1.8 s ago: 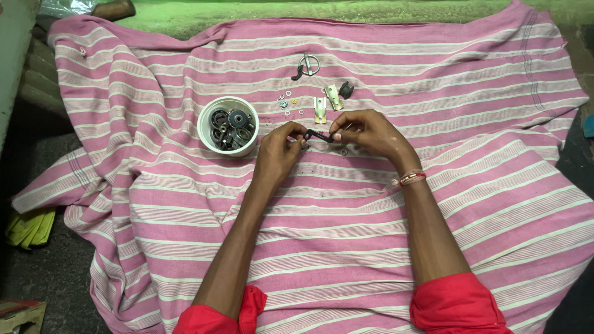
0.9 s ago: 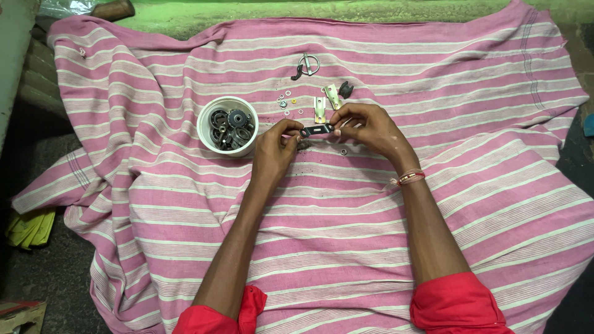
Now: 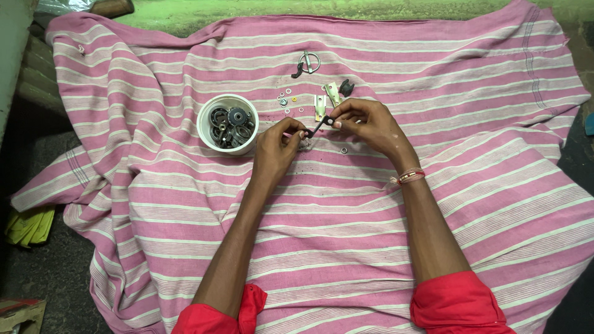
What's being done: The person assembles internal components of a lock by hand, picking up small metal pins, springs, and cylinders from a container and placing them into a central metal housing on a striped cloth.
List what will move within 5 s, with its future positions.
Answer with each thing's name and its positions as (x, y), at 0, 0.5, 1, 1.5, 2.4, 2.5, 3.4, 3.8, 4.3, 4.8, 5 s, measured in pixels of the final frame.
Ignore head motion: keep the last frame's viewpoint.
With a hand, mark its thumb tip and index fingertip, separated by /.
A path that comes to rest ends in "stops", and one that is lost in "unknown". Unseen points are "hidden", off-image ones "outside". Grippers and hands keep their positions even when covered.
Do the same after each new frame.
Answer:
black bent metal bracket: (318, 126) (317, 127) (317, 124) (316, 126) (316, 126) (316, 126) (317, 126) (316, 125) (311, 124) (279, 106) (259, 100)
left hand: (303, 132)/(302, 129) (301, 130)/(302, 122) (301, 131)/(301, 121) (302, 130)/(301, 123) (300, 131)/(301, 127) (300, 131)/(301, 127) (303, 131)/(302, 127) (303, 128)/(300, 125) (296, 121)/(297, 119) (263, 103)/(266, 101) (241, 96)/(241, 95)

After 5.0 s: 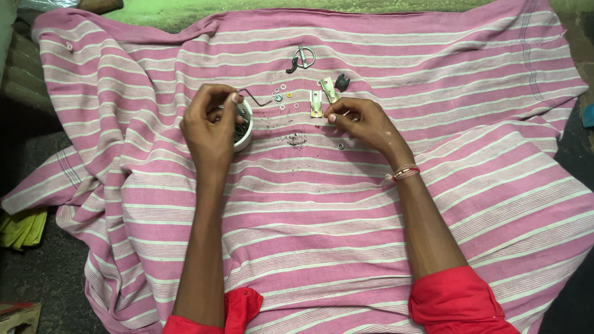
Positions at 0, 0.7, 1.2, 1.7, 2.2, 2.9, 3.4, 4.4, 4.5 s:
black bent metal bracket: (253, 97) (223, 106) (217, 106) (217, 107) (218, 104) (217, 114) (216, 111) (213, 99) (215, 101)
left hand: (235, 93)/(235, 92) (214, 99)/(212, 98) (208, 101)/(206, 97) (211, 102)/(208, 98) (207, 107)/(212, 99) (206, 114)/(209, 108) (205, 113)/(209, 105) (207, 111)/(207, 93) (206, 111)/(208, 98)

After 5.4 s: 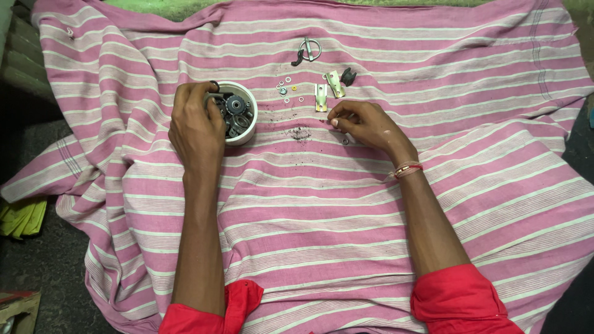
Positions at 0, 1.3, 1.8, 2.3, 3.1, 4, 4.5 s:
brass-tinted metal plate: (321, 97) (321, 97) (321, 97) (321, 97) (325, 97) (322, 111) (322, 111)
brass-tinted metal plate: (335, 84) (338, 82) (336, 92) (337, 94) (337, 97) (334, 109) (334, 110)
left hand: (211, 102)/(210, 87) (310, 131)/(312, 119) (312, 133)/(313, 119) (313, 132)/(320, 103) (314, 131)/(321, 109) (315, 131)/(320, 121) (316, 131)/(320, 121)
right hand: (334, 124)/(330, 118) (342, 116)/(335, 98) (340, 119)/(334, 112) (345, 108)/(341, 99) (344, 113)/(336, 104) (340, 121)/(335, 117) (341, 124)/(335, 118)

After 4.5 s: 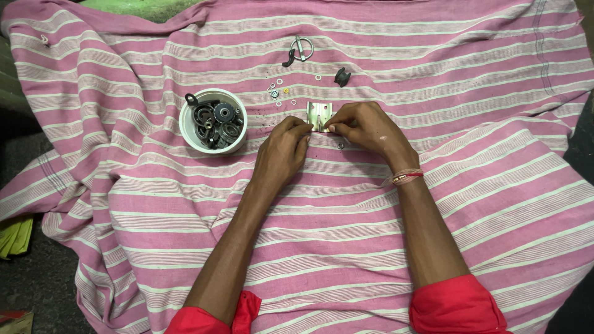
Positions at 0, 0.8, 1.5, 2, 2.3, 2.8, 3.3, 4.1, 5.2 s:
brass-tinted metal plate: (313, 115) (313, 115) (314, 114) (310, 120) (309, 125) (303, 127) (303, 127) (306, 132) (303, 133)
brass-tinted metal plate: (325, 116) (325, 115) (326, 114) (330, 114) (330, 113) (327, 120) (326, 120) (324, 126) (313, 135)
left hand: (307, 137)/(311, 127) (307, 137)/(312, 127) (307, 139)/(313, 128) (303, 137)/(305, 128) (297, 135)/(299, 128) (286, 127)/(294, 121) (289, 128)/(296, 121) (297, 133)/(298, 125) (301, 135)/(294, 127)
right hand: (333, 130)/(327, 123) (333, 126)/(329, 121) (332, 128)/(327, 121) (344, 119)/(337, 111) (347, 114)/(336, 106) (341, 112)/(332, 107) (339, 112)/(331, 107) (332, 122)/(329, 114) (316, 130)/(314, 121)

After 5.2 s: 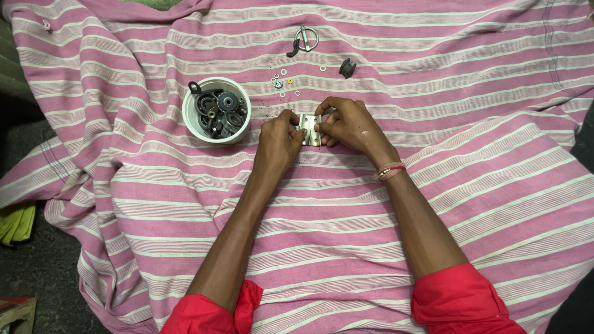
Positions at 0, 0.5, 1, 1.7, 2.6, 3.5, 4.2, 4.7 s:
left hand: (303, 131)/(297, 122) (300, 130)/(295, 121) (301, 131)/(296, 121) (302, 132)/(305, 122) (303, 127)/(307, 121) (299, 133)/(308, 127) stops

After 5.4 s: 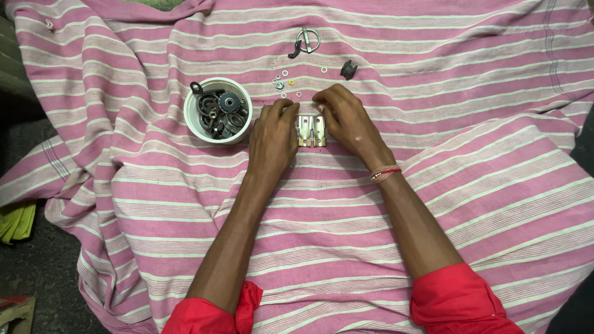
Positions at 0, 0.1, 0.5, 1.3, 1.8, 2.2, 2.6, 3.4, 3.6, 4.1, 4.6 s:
small white washer: (324, 70) (324, 70) (325, 78) (327, 93) (327, 98) (328, 99) (303, 104) (302, 106) (303, 104) (290, 94) (238, 83)
left hand: (290, 124)/(296, 105) (291, 124)/(295, 106) (295, 123)/(295, 105) (296, 122)/(296, 108) (296, 122)/(295, 98) (296, 121)/(296, 100) (293, 112)/(296, 99) (300, 111)/(298, 100) (301, 110)/(299, 98) (287, 101)/(288, 92) (234, 89)/(235, 79)
right hand: (320, 107)/(317, 101) (327, 103)/(321, 92) (316, 104)/(319, 76) (335, 94)/(329, 89) (330, 99)/(325, 93) (330, 99)/(330, 93) (307, 106)/(306, 102) (316, 103)/(311, 94) (320, 100)/(313, 92) (326, 101)/(317, 95) (326, 100)/(318, 96)

